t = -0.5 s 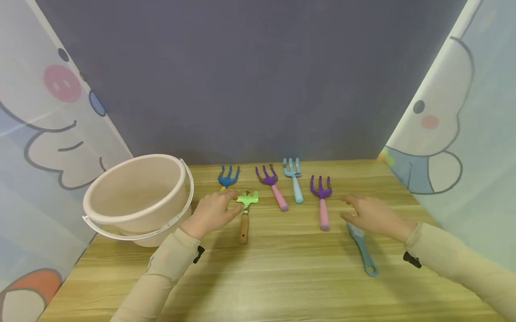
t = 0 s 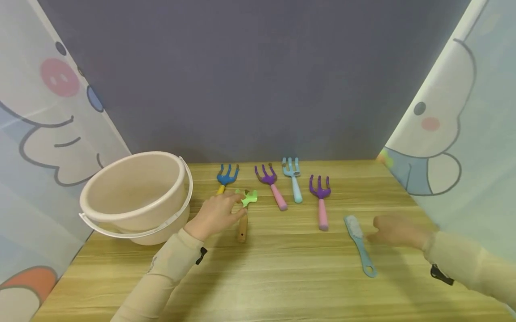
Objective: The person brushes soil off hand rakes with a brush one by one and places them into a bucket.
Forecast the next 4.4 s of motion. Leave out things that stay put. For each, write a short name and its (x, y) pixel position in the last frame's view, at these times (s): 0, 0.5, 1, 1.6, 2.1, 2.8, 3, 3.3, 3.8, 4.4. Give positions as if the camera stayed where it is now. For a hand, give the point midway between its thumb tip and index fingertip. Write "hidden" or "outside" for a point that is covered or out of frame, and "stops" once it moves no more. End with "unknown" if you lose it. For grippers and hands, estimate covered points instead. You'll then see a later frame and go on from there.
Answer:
light blue scrub brush: (360, 244) (360, 244) (356, 242) (353, 240) (353, 233) (350, 230) (352, 230) (356, 227) (356, 221) (348, 215)
left hand: (244, 207) (244, 211) (246, 212) (244, 214) (243, 214) (244, 218) (244, 220) (244, 223) (239, 224) (232, 214)
right hand: (378, 243) (372, 252) (359, 257) (359, 251) (358, 246) (348, 242) (349, 236) (355, 229) (354, 222) (346, 218)

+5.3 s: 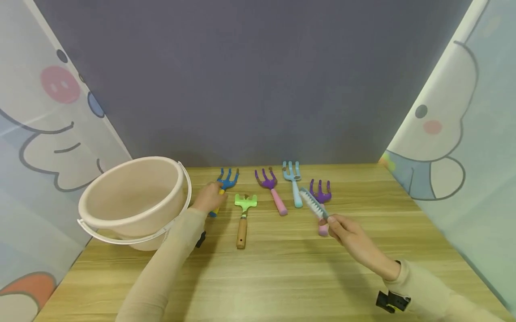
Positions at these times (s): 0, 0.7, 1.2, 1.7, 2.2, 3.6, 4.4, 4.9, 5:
light blue scrub brush: (324, 216) (318, 219) (316, 219) (318, 217) (318, 219) (318, 216) (312, 212) (304, 207) (303, 205)
blue hand rake with yellow handle: (223, 190) (223, 189) (223, 189) (222, 188) (221, 188) (240, 176) (251, 194) (257, 205) (257, 206)
left hand: (221, 191) (219, 198) (218, 206) (219, 203) (217, 200) (235, 187) (245, 210) (251, 220) (253, 221)
right hand: (327, 226) (319, 228) (317, 227) (319, 227) (318, 229) (319, 224) (314, 220) (307, 214) (307, 215)

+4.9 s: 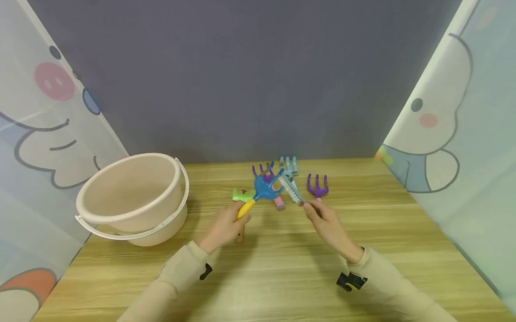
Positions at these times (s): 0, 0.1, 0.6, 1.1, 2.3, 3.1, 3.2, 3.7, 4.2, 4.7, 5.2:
light blue scrub brush: (301, 201) (300, 200) (299, 190) (293, 192) (293, 191) (289, 194) (293, 192) (290, 194) (278, 206) (283, 200) (284, 201)
blue hand rake with yellow handle: (254, 200) (255, 201) (260, 207) (258, 209) (261, 209) stops
left hand: (249, 215) (250, 216) (253, 222) (251, 225) stops
right hand: (304, 209) (304, 210) (299, 200) (294, 202) (297, 202) (292, 204) (295, 203) (292, 206) (281, 216) (287, 209) (287, 210)

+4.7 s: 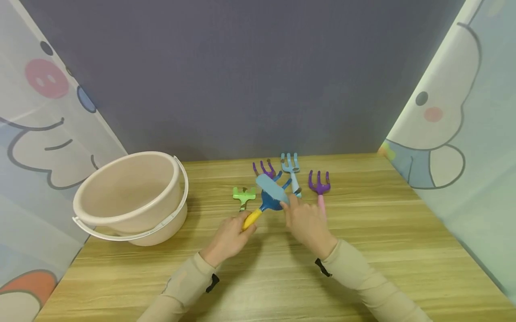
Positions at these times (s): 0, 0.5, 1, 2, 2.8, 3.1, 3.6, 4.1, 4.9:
light blue scrub brush: (285, 199) (285, 200) (282, 207) (288, 198) (290, 199) (298, 197) (301, 200) (294, 205) (300, 196)
right hand: (288, 209) (288, 210) (285, 217) (290, 207) (293, 206) (300, 204) (306, 211) (298, 215) (302, 206)

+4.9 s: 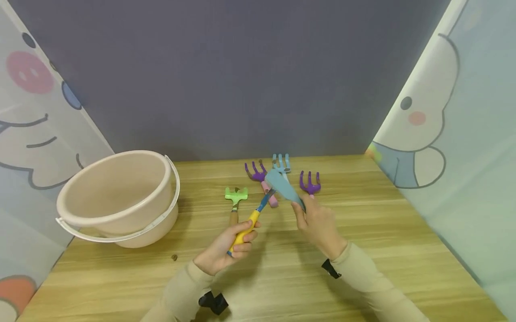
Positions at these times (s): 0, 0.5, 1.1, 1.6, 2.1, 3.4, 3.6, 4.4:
light blue scrub brush: (294, 196) (280, 205) (280, 203) (287, 199) (285, 206) (302, 187) (302, 193) (299, 199)
blue hand rake with yellow handle: (258, 211) (258, 213) (258, 212) (258, 215) (258, 214) (247, 220) stops
left hand: (253, 228) (250, 228) (250, 227) (252, 230) (253, 232) (246, 239) (244, 237) (241, 241)
right hand: (296, 205) (283, 213) (279, 212) (288, 209) (286, 214) (304, 198) (303, 203) (300, 207)

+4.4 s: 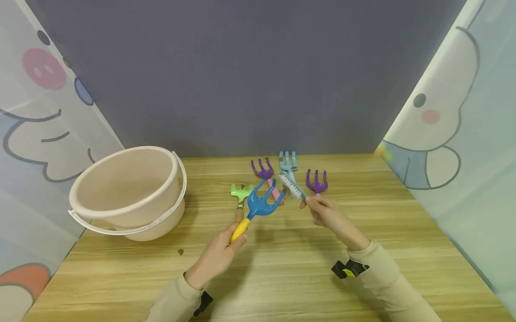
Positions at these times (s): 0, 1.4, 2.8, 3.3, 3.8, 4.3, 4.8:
blue hand rake with yellow handle: (248, 218) (253, 220) (250, 229) (250, 228) (241, 224) (201, 213) (132, 196)
left hand: (245, 238) (248, 239) (246, 247) (247, 248) (238, 244) (199, 233) (123, 220)

